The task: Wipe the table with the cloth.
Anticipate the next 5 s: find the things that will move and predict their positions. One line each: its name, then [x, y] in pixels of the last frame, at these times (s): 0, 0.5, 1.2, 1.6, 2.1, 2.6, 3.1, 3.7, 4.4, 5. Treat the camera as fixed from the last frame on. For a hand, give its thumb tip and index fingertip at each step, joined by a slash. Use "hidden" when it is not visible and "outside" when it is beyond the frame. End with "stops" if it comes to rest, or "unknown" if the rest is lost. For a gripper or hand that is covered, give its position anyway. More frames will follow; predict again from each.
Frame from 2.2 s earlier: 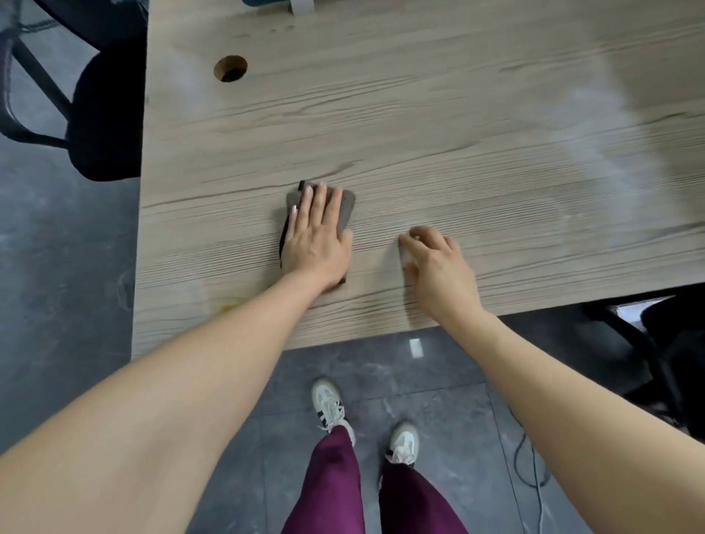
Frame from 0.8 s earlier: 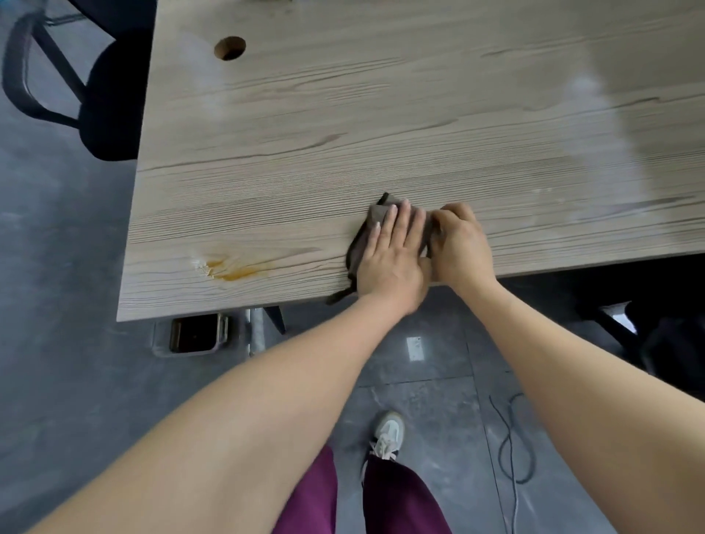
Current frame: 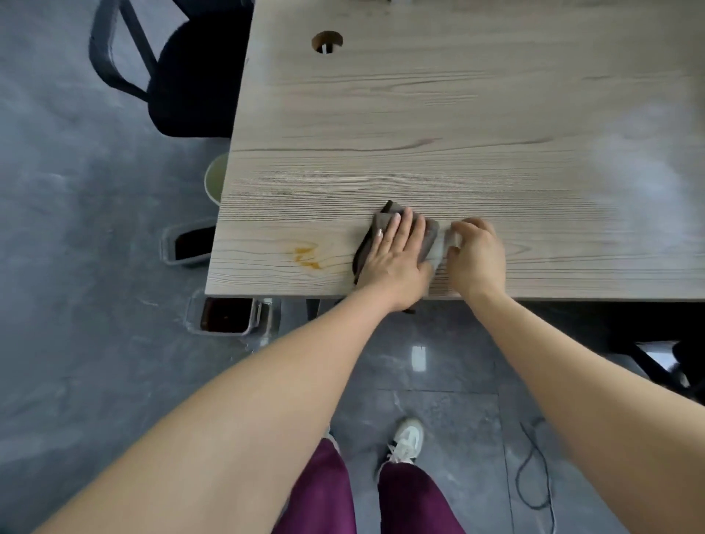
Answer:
gray-brown cloth: [394, 244] [443, 248] [300, 261] [356, 253] [357, 240] [366, 227] [429, 245] [350, 180] [218, 266] [250, 283]
left hand: [423, 253]/[416, 211] [265, 252]/[260, 216] [219, 270]/[212, 228] [220, 268]/[211, 228] [223, 261]/[218, 233] [226, 262]/[221, 233] [225, 261]/[218, 231] [228, 263]/[217, 232] [189, 294]/[200, 283] [263, 301]/[228, 242]
right hand: [462, 241]/[456, 225] [413, 248]/[435, 209] [307, 260]/[290, 206] [355, 243]/[366, 205] [334, 241]/[353, 204] [342, 230]/[360, 194] [411, 253]/[433, 221] [328, 186]/[345, 155] [198, 293]/[191, 254] [307, 296]/[302, 257]

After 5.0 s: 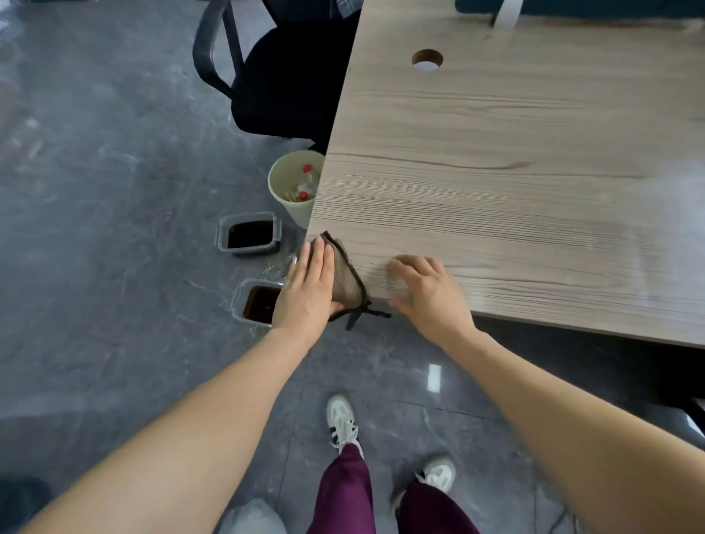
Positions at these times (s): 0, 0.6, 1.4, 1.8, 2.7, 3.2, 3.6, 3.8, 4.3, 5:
gray-brown cloth: [337, 280] [449, 286] [544, 298] [583, 308] outside outside outside outside outside outside
left hand: [346, 299]/[323, 239] [448, 299]/[462, 254] [538, 310]/[563, 266] [572, 317]/[603, 277] outside outside outside outside outside outside
right hand: [391, 300]/[390, 262] [532, 305]/[541, 287] [662, 314]/[659, 305] [704, 322]/[700, 313] outside outside outside outside outside outside

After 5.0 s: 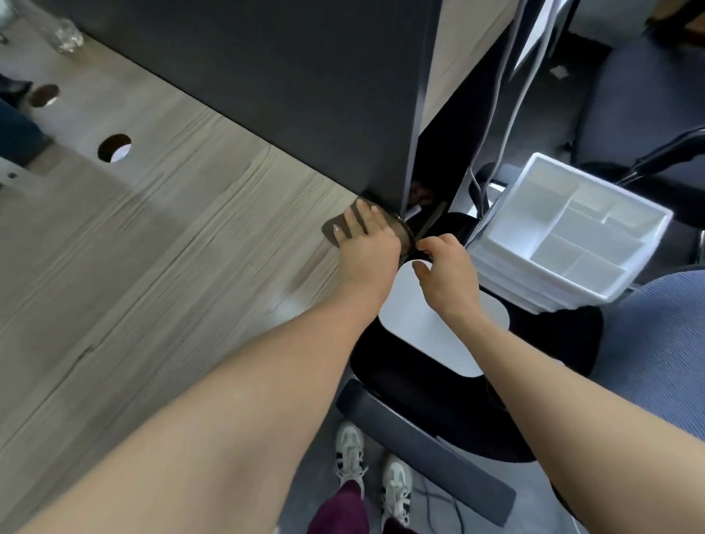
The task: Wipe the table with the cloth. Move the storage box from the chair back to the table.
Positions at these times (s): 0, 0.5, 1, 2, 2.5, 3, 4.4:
gray-brown cloth: [367, 228] [325, 302] outside hidden hidden hidden outside
translucent storage box with drawers: [566, 235] [566, 235] [566, 235] [566, 235] [566, 235] [525, 237] [167, 292]
left hand: [363, 250]/[360, 247] [321, 276]/[326, 259] [25, 523]/[35, 482] [430, 335]/[429, 296] [516, 231]/[490, 208] [497, 220]/[505, 222] outside
right hand: [419, 258]/[419, 240] [397, 288]/[389, 273] [131, 450]/[128, 409] [503, 343]/[494, 314] [617, 288]/[639, 290] [621, 281]/[610, 283] [207, 355]/[292, 291]

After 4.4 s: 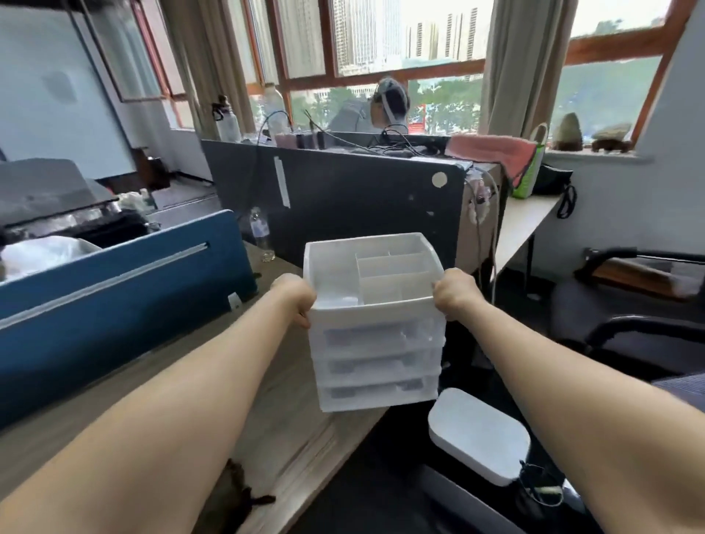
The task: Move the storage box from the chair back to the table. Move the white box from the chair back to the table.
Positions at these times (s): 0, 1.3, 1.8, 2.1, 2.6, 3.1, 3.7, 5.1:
translucent storage box with drawers: [374, 322] [289, 268] [289, 271] [289, 269] [285, 264] stops
white rounded box: [478, 434] [478, 434] [478, 434] [478, 434] [478, 434] [478, 434] [478, 434] [531, 387]
left hand: [311, 303]/[309, 306] [262, 250]/[258, 251] [270, 250]/[261, 256] [270, 248]/[258, 255] [302, 247]/[291, 245] [424, 328]/[418, 323] [465, 399]/[449, 391] [497, 368]/[474, 382]
right hand: [436, 287]/[441, 289] [326, 229]/[323, 233] [318, 231]/[322, 239] [317, 232]/[321, 239] [338, 242]/[345, 235] [450, 332]/[459, 326] [523, 417]/[534, 419] [577, 390]/[590, 402]

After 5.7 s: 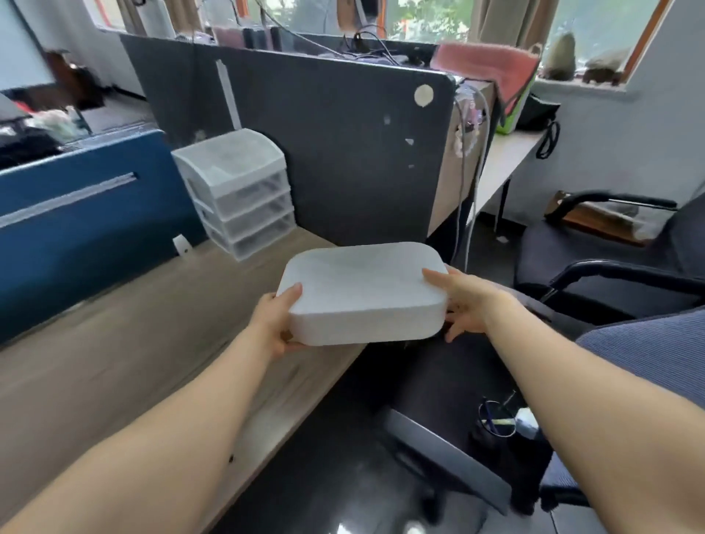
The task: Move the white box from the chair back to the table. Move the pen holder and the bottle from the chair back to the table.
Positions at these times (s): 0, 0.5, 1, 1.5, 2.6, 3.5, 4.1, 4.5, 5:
white rounded box: [365, 293] [186, 265] [164, 262] [181, 272] [188, 263] stops
black mesh pen holder with pens: [495, 423] [495, 423] [495, 423] [495, 423] [495, 423] [495, 423] [496, 421] [488, 416] [446, 346]
small white bottle: [528, 423] [528, 423] [528, 423] [528, 423] [528, 423] [528, 423] [524, 419] [524, 417] [503, 344]
left hand: [302, 285]/[291, 295] [99, 283]/[106, 292] [116, 289]/[112, 285] [144, 295]/[123, 297] [242, 271]/[241, 268] [489, 390]/[480, 380] [482, 419]/[473, 412] [467, 420]/[477, 412] [424, 354]/[432, 341]
right hand: [420, 274]/[424, 268] [220, 230]/[244, 246] [198, 244]/[208, 247] [207, 255]/[216, 259] [289, 263]/[293, 264] [546, 403]/[552, 406] [517, 415]/[538, 419] [515, 414]/[528, 418] [494, 348]/[502, 343]

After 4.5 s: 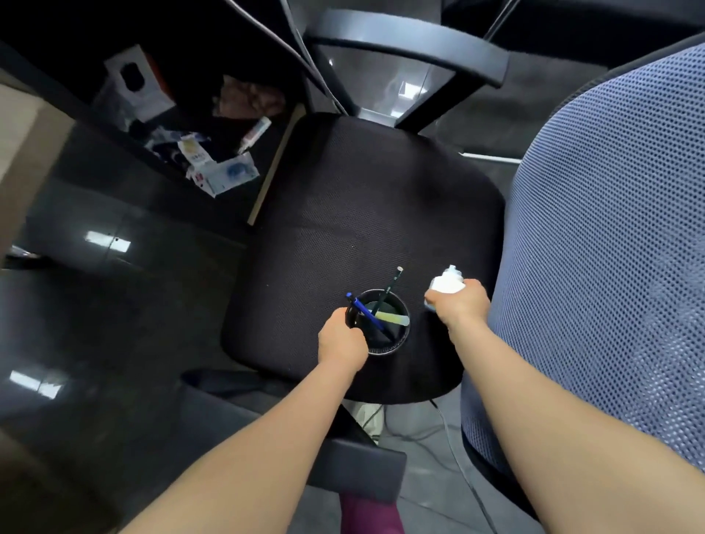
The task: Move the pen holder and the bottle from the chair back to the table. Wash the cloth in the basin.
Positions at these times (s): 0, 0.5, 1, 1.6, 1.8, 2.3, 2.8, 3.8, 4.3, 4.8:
black mesh pen holder with pens: [379, 322] [158, 320] hidden hidden outside outside outside outside stops
small white bottle: [445, 287] [339, 246] hidden hidden hidden outside outside outside stops
left hand: [347, 335]/[363, 316] [107, 354]/[116, 308] unknown
right hand: [429, 291]/[452, 284] [304, 276]/[342, 238] unknown

